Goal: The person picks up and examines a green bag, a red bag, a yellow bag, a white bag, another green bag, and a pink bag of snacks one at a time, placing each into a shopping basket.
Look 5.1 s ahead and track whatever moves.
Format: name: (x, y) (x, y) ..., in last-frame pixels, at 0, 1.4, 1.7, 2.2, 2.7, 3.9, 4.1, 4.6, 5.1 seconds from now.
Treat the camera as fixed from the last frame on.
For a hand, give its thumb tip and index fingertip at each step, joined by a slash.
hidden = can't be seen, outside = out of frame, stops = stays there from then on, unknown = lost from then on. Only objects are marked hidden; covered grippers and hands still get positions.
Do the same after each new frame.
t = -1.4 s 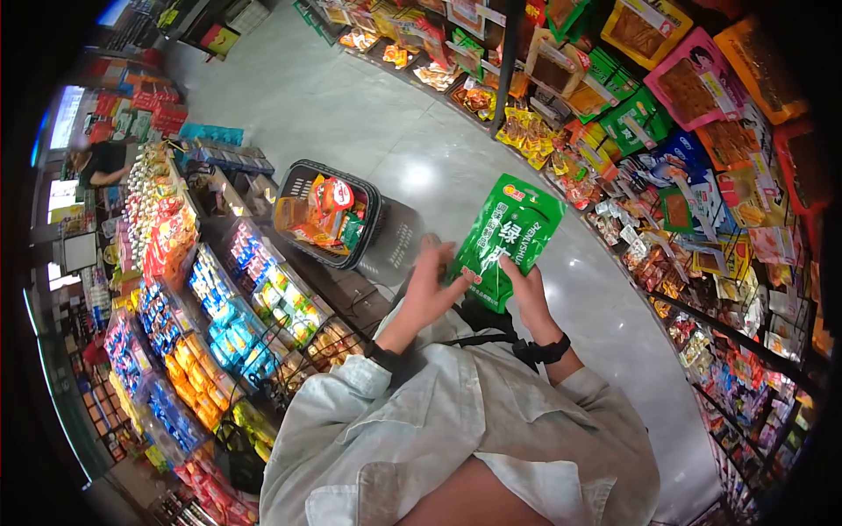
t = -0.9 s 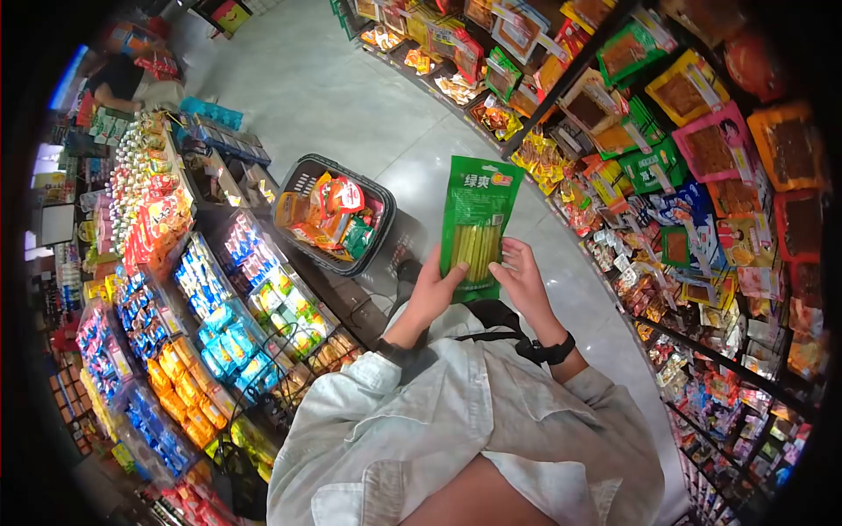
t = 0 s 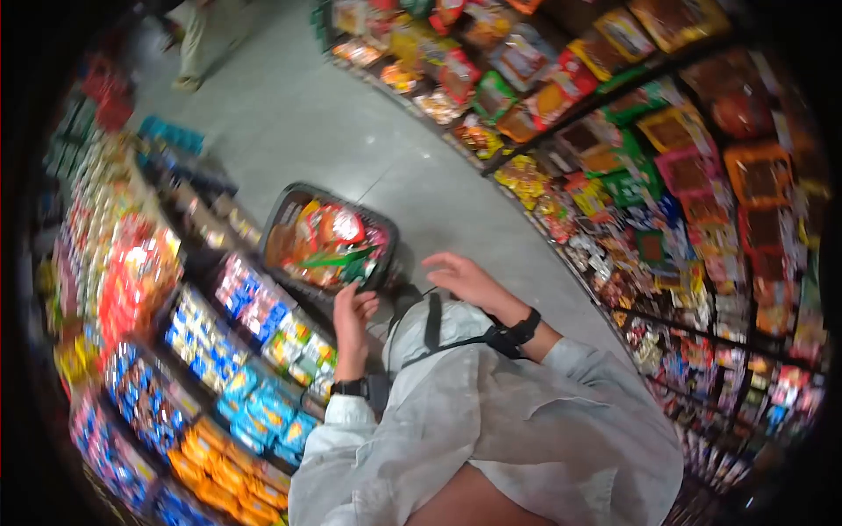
pink snack bag: (689, 170) (689, 170) (689, 170) (689, 170) (695, 176) (632, 235) (601, 241) (548, 269) (567, 260)
left hand: (348, 289)/(357, 283) (621, 203)/(618, 207) (641, 152)/(642, 146) (665, 144)/(667, 130) (646, 161)/(645, 156) (628, 246)/(620, 233) (592, 256)/(584, 242) (528, 290)/(520, 264) (557, 280)/(547, 259)
right hand: (431, 280)/(425, 269) (637, 253)/(631, 248) (654, 227)/(652, 222) (681, 201)/(683, 200) (705, 196)/(701, 198) (655, 239)/(648, 232) (630, 246)/(622, 236) (583, 279)/(575, 269) (602, 262)/(593, 257)

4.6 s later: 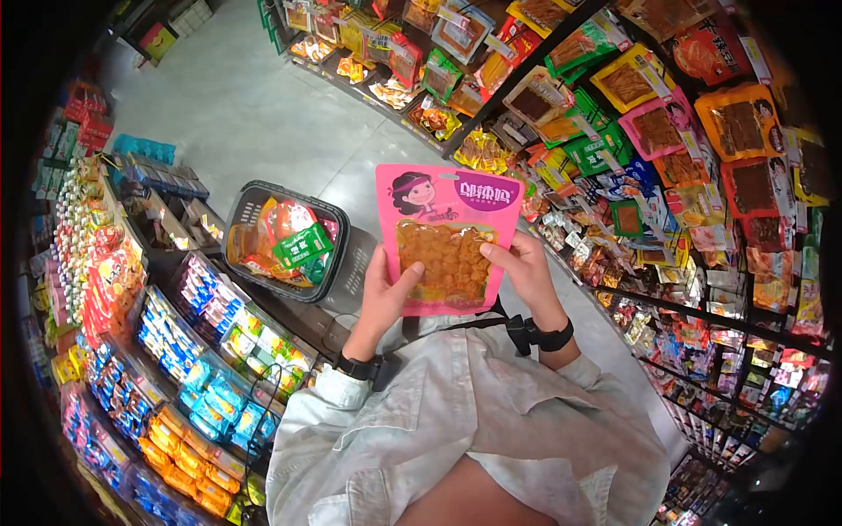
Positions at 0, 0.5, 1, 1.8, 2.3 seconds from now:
pink snack bag: (446, 241) (481, 228) (526, 205) (486, 207) (346, 234)
left hand: (420, 265)/(411, 237) (457, 252)/(446, 229) (514, 226)/(500, 210) (472, 230)/(461, 218) (340, 260)/(335, 248)
right hand: (485, 248)/(478, 237) (520, 228)/(510, 223) (557, 199)/(543, 202) (521, 212)/(512, 211) (386, 229)/(382, 229)

